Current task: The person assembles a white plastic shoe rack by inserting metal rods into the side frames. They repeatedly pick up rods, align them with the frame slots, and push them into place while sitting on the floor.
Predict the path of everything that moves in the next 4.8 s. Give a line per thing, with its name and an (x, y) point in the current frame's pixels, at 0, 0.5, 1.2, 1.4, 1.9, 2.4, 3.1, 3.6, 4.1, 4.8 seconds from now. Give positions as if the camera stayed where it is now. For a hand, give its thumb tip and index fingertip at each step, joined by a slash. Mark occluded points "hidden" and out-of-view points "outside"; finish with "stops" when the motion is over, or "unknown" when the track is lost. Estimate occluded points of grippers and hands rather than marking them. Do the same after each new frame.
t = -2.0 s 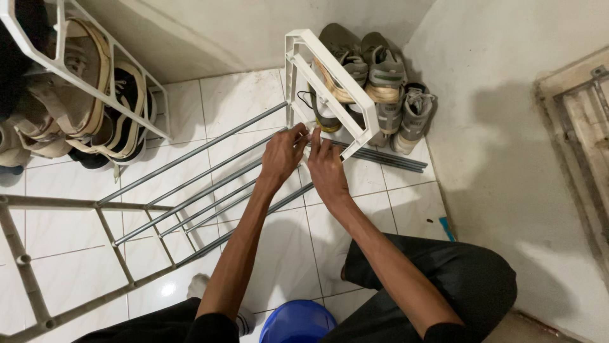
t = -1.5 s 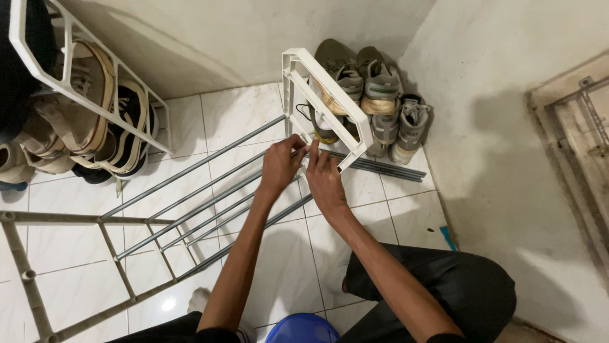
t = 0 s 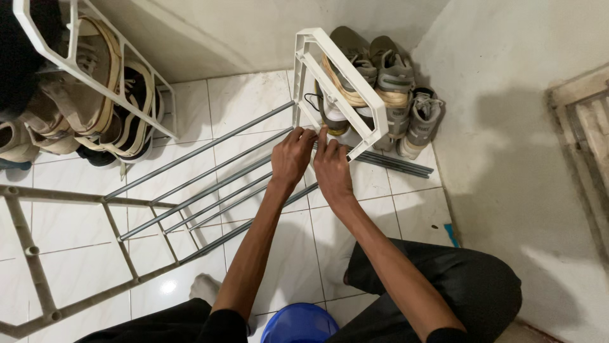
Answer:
white shoe rack with grey rods: (207, 194) (208, 196) (208, 195) (207, 195) (210, 196) (216, 190) (229, 202) (218, 205) (227, 203) (231, 208)
grey metal rod: (222, 186) (222, 186) (223, 186) (223, 185) (226, 184) (227, 183) (228, 189) (229, 185) (236, 194) (230, 205)
left hand: (314, 138)/(312, 137) (318, 137)/(311, 138) (317, 136)/(314, 131) (316, 137)/(313, 130) (318, 134)/(314, 134) (304, 144)/(299, 137) (205, 195)/(204, 191) (146, 237)/(128, 227) (156, 238)/(113, 232) (157, 256)/(125, 236)
right hand: (330, 154)/(328, 126) (330, 151)/(329, 125) (332, 152)/(329, 125) (331, 150)/(329, 124) (331, 150)/(333, 126) (317, 156)/(327, 132) (224, 201)/(215, 188) (207, 203)/(200, 197) (201, 214)/(201, 205) (138, 241)/(123, 236)

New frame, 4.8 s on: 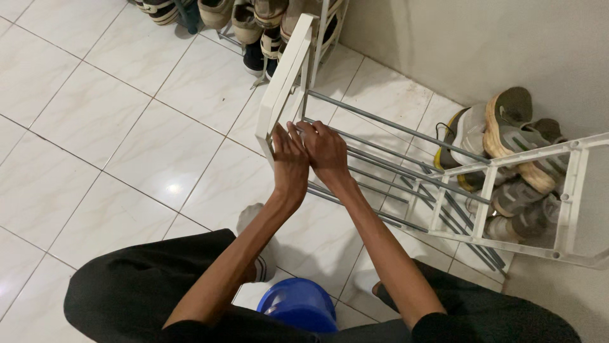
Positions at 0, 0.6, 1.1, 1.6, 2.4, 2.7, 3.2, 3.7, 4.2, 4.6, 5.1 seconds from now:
right hand: (305, 137)/(301, 125) (299, 130)/(302, 129) (297, 127)/(302, 130) (300, 131)/(302, 129) stops

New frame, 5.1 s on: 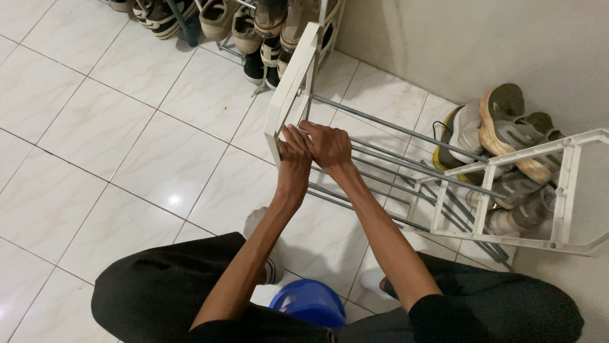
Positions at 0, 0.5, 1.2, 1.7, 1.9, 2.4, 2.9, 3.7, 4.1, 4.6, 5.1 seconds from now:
white shoe rack with grey rods: (386, 165) (386, 165) (385, 166) (385, 166) (385, 166) (385, 166) (376, 162) (374, 143) (372, 136) (369, 132) (362, 132)
grey metal rod: (401, 161) (421, 162) (422, 169) (407, 155) (403, 157) (399, 158) (390, 155) (388, 133) (388, 123) (387, 120) (388, 142)
left hand: (292, 158)/(296, 129) (290, 152)/(287, 122) (326, 166)/(332, 155) (309, 146)/(316, 134) (306, 143)/(312, 129) (299, 143)/(307, 128) (296, 129)/(300, 122) (310, 111)/(307, 104) (315, 102)/(311, 95) (310, 102)/(308, 90) (318, 123)/(329, 112)
right hand: (299, 132)/(305, 130) (317, 143)/(332, 142) (332, 166)/(346, 161) (384, 156)/(395, 145) (395, 160)/(402, 152) (428, 167)/(435, 160) (471, 193)/(473, 184) (473, 164)/(474, 156) (470, 152)/(473, 146) (467, 148)/(470, 141) (457, 172)/(456, 173)

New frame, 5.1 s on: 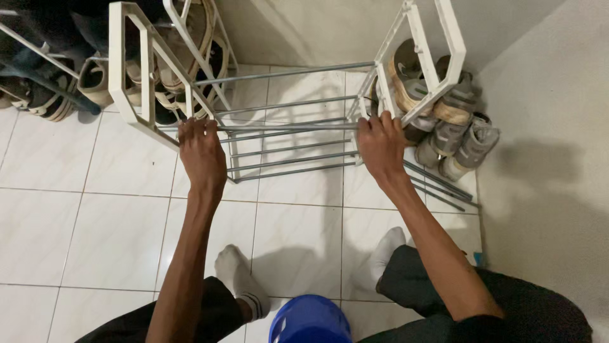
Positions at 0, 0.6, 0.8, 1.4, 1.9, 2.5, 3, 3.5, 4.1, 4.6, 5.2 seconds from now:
grey metal rod: (285, 128) (361, 158) (405, 167) (447, 172) (425, 175) (406, 183) (403, 183) (410, 180) (407, 176) (415, 182) (409, 183)
bundle of grey metal rods: (423, 178) (423, 178) (423, 178) (423, 178) (423, 178) (423, 178) (423, 178) (423, 178) (414, 164) (420, 175) (412, 178)
left hand: (207, 139)/(213, 123) (316, 150)/(320, 144) (359, 161)/(368, 154) (410, 169)/(421, 160) (388, 162)/(393, 155) (373, 169)/(376, 165) (373, 171)/(378, 166) (376, 173)/(387, 166) (380, 167)/(390, 156) (385, 170)/(393, 161) (393, 168)/(395, 148)
right hand: (367, 128)/(366, 129) (424, 183)/(435, 180) (474, 190)/(484, 188) (518, 193)/(518, 195) (460, 194)/(461, 191) (425, 196)/(431, 188) (420, 192)/(428, 185) (430, 187)/(434, 182) (417, 188)/(429, 173) (431, 195)/(442, 181) (404, 169)/(411, 155)

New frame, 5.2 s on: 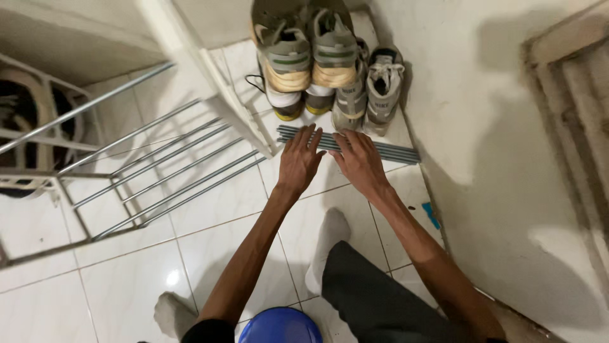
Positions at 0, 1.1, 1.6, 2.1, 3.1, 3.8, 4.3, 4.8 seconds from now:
white shoe rack with grey rods: (133, 152) (133, 152) (142, 153) (154, 218) (166, 261) (160, 270) (159, 270) (166, 268)
left hand: (323, 153)/(319, 130) (81, 227)/(53, 205) (37, 225)/outside (48, 299)/(4, 283) (40, 296)/(1, 286) (31, 299)/outside (29, 301)/outside (34, 297)/outside
right hand: (332, 154)/(336, 136) (162, 210)/(156, 194) (134, 222)/(129, 205) (83, 269)/(75, 252) outside outside outside/(25, 264) (7, 264)/(38, 253)

